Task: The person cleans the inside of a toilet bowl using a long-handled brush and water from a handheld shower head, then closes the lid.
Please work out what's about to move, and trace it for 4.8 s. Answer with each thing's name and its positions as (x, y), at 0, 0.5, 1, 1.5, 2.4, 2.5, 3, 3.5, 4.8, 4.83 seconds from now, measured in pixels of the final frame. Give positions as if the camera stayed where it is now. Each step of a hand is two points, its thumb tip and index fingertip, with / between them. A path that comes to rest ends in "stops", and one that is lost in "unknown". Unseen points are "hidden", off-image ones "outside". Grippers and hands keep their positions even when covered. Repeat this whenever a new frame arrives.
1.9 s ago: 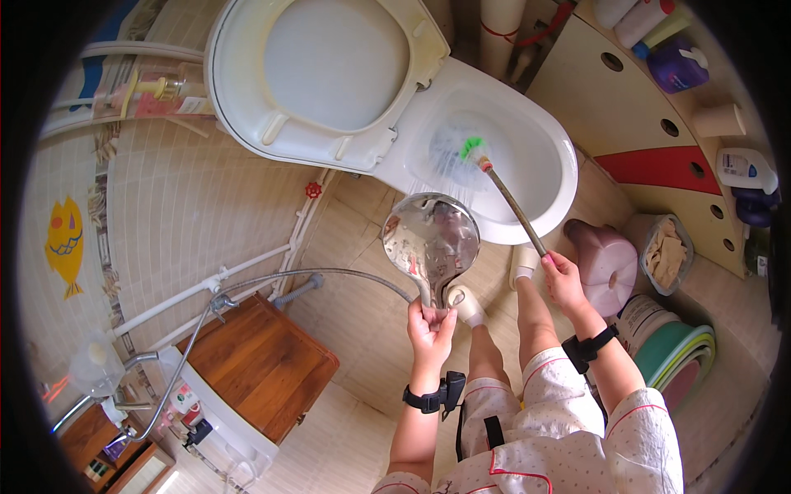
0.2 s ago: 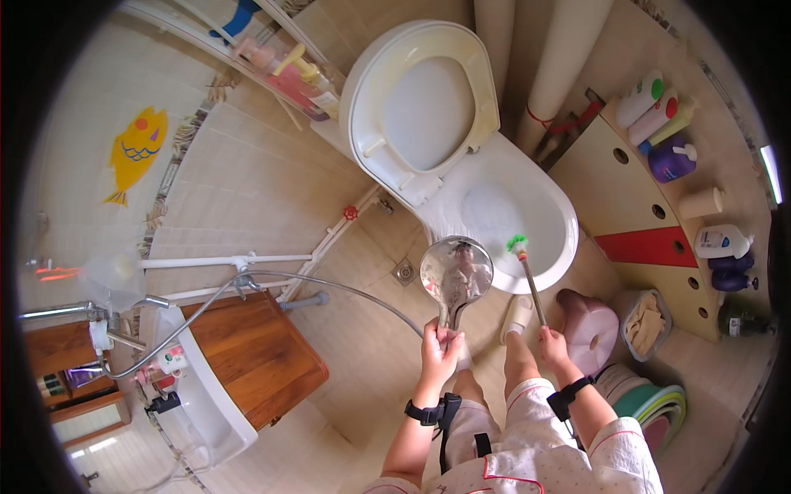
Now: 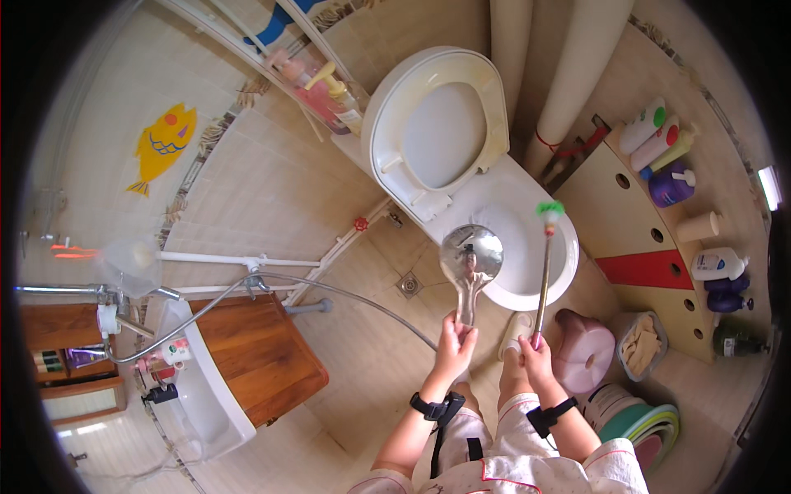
chrome handheld shower head: (471, 261) (564, 236) (578, 256) (582, 294) (539, 270) (527, 270) (490, 273) (414, 271) (385, 282) (384, 282)
long-handled toilet brush with green bristles: (545, 270) (615, 225) (629, 258) (631, 304) (594, 284) (584, 282) (543, 264) (476, 254) (501, 235) (495, 242)
white toilet seat ring: (442, 136) (442, 136) (441, 133) (479, 151) (511, 237) stops
white toilet lid: (435, 128) (435, 128) (435, 125) (453, 125) (432, 137) stops
left hand: (475, 332)/(463, 314) (526, 317)/(536, 285) (383, 159)/(360, 126) (422, 195)/(397, 146) (432, 378)/(425, 348) (430, 380)/(423, 351) (467, 347)/(463, 324) (424, 325)/(413, 318) (417, 338)/(406, 329) (417, 338)/(406, 329)
right hand: (522, 337)/(528, 343) (535, 290)/(552, 292) (542, 306)/(559, 309) (537, 338)/(553, 343) (494, 333)/(515, 329) (484, 332)/(505, 328) (462, 326)/(477, 325) (505, 302)/(506, 285) (523, 281)/(524, 264) (522, 289)/(523, 273)

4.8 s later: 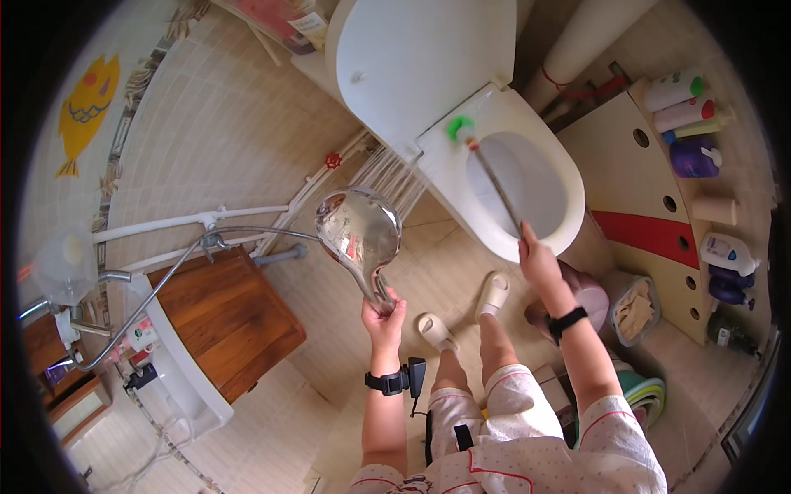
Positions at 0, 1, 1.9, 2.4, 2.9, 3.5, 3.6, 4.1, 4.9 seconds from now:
chrome handheld shower head: (360, 232) (390, 210) (396, 241) (409, 242) (368, 249) (376, 233) (380, 230) (454, 215) (460, 225)
long-handled toilet brush with green bristles: (496, 185) (544, 142) (549, 201) (562, 173) (560, 167) (527, 223) (544, 235) (571, 224) (577, 247)
left hand: (402, 301)/(388, 290) (431, 286)/(415, 274) (440, 300)/(420, 287) (452, 297)/(439, 289) (442, 294)/(426, 291) (434, 304)/(419, 295) (435, 302)/(420, 293) (463, 306)/(453, 292) (463, 314)/(454, 301)
right hand: (525, 244)/(526, 224) (564, 200)/(566, 185) (583, 262)/(588, 247) (585, 237)/(586, 234) (585, 229)/(586, 227) (568, 279)/(569, 273) (580, 283)/(581, 278) (580, 295)/(578, 305) (585, 307)/(583, 319)

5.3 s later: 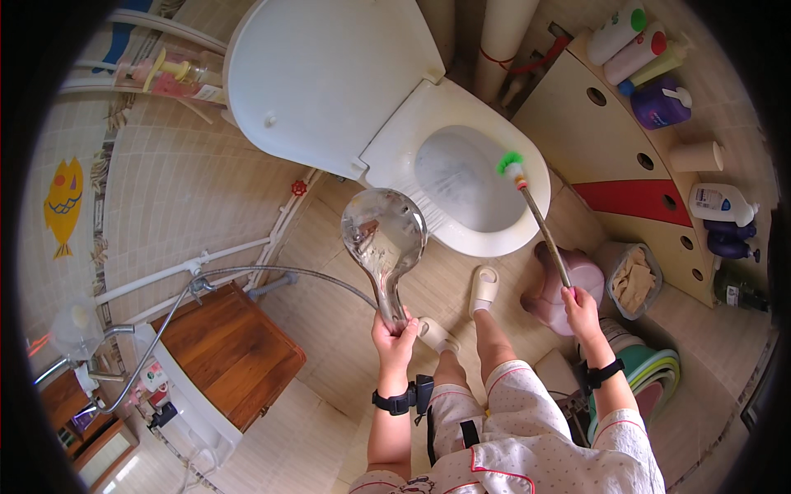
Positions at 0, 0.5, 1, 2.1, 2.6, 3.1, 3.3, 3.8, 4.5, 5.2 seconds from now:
chrome handheld shower head: (384, 237) (373, 246) (373, 253) (492, 280) (555, 268) (514, 206) (549, 209) (589, 240) (607, 283) (580, 272)
long-handled toilet brush with green bristles: (543, 227) (534, 228) (524, 219) (511, 214) (516, 218) (553, 205) (612, 208) (634, 214) (658, 270) (624, 252)
white toilet seat ring: (463, 174) (463, 174) (463, 174) (463, 174) (463, 174) (463, 174) (463, 174) (463, 174) (464, 175) (372, 88)
left hand: (414, 320)/(400, 308) (410, 321)/(395, 311) (410, 323)/(394, 314) (421, 305)/(406, 296) (455, 295)/(446, 284) (492, 295)/(478, 281) (514, 299)/(506, 276) (497, 290)/(507, 271) (480, 260)/(480, 238) (290, 163)/(248, 121)
right hand: (564, 290)/(567, 301) (565, 277)/(572, 277) (538, 296)/(546, 304) (528, 297)/(532, 305) (530, 299)/(534, 306) (526, 301)/(537, 302) (527, 285)/(548, 277) (555, 276)/(574, 278) (572, 307)/(596, 299) (543, 315)/(564, 299)

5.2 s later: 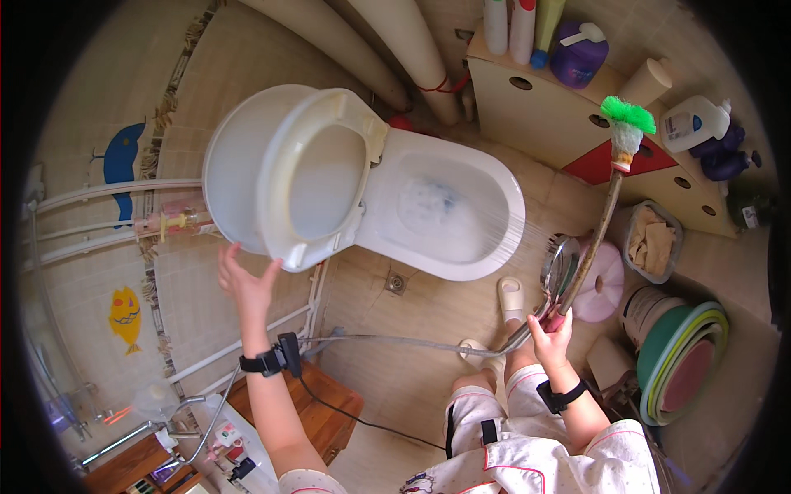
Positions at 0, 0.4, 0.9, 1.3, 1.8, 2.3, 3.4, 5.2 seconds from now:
chrome handheld shower head: (559, 267) (540, 274) (520, 275) (483, 298) (456, 316) (510, 325) (499, 335) (628, 332)
long-handled toilet brush with green bristles: (599, 230) (580, 229) (566, 228) (530, 266) (499, 290) (578, 306) (561, 312) (680, 334)
white toilet seat ring: (323, 178) (297, 171) (297, 171) (297, 171) (297, 171) (295, 174) (396, 244) (442, 208)
left hand: (277, 263)/(239, 244) (232, 235)/(190, 231) (435, 319)/(431, 295) (462, 354)/(458, 341) (438, 366)/(436, 352) (261, 242)/(237, 228) (283, 266)/(246, 248) (472, 277)/(474, 257)
right hand: (531, 319)/(550, 298) (516, 327)/(534, 303) (492, 322)/(511, 302) (450, 343)/(471, 329) (422, 356)/(441, 349) (465, 359)/(490, 345) (447, 373)/(471, 363) (574, 359)/(592, 365)

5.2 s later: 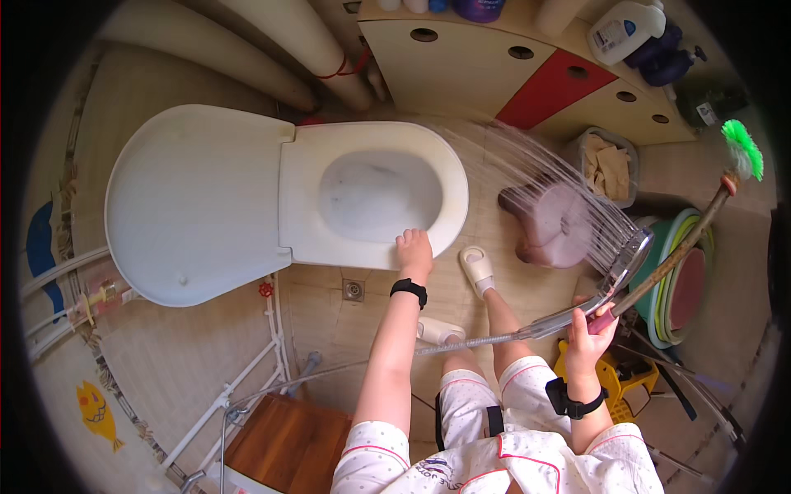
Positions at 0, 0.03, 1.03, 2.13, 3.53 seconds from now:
chrome handheld shower head: (625, 264) (631, 263) (592, 286) (467, 281) (372, 373)
long-handled toilet brush with green bristles: (684, 248) (686, 250) (647, 266) (506, 259) (326, 304)
white toilet seat ring: (376, 195) (379, 194) (216, 200) (214, 215) (214, 215)
left hand: (430, 260)/(425, 237) (432, 259)/(426, 237) (193, 293)/(130, 291) (435, 342)/(425, 322) (395, 407)/(385, 410)
right hand: (576, 313)/(597, 312) (579, 313)/(599, 313) (552, 326)/(569, 315) (438, 322)/(456, 318) (371, 321)/(377, 312)

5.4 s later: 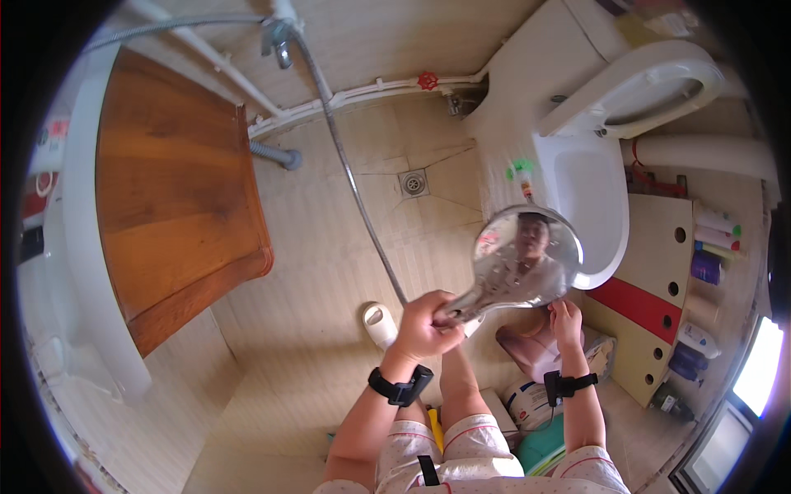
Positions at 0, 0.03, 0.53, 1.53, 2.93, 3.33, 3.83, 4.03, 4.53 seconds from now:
chrome handheld shower head: (524, 259) (523, 256) (497, 237) (563, 228) (545, 262) (564, 255) (570, 249) (573, 255) (567, 247)
long-handled toilet brush with green bristles: (538, 228) (542, 229) (571, 262) (577, 217) (612, 276) (615, 277) (615, 277) (613, 277) (618, 281)
left hand: (459, 322)/(458, 307) (457, 317)/(456, 302) (500, 303)/(493, 299) (554, 305)/(548, 308) (547, 342)/(544, 336) (561, 338)/(556, 333) (567, 335)/(561, 327) (570, 337)/(564, 330) (564, 332)/(557, 327)
right hand: (557, 300)/(552, 310) (558, 303)/(553, 312) (573, 327)/(566, 333) (579, 274)/(575, 280) (600, 327)/(594, 332) stops

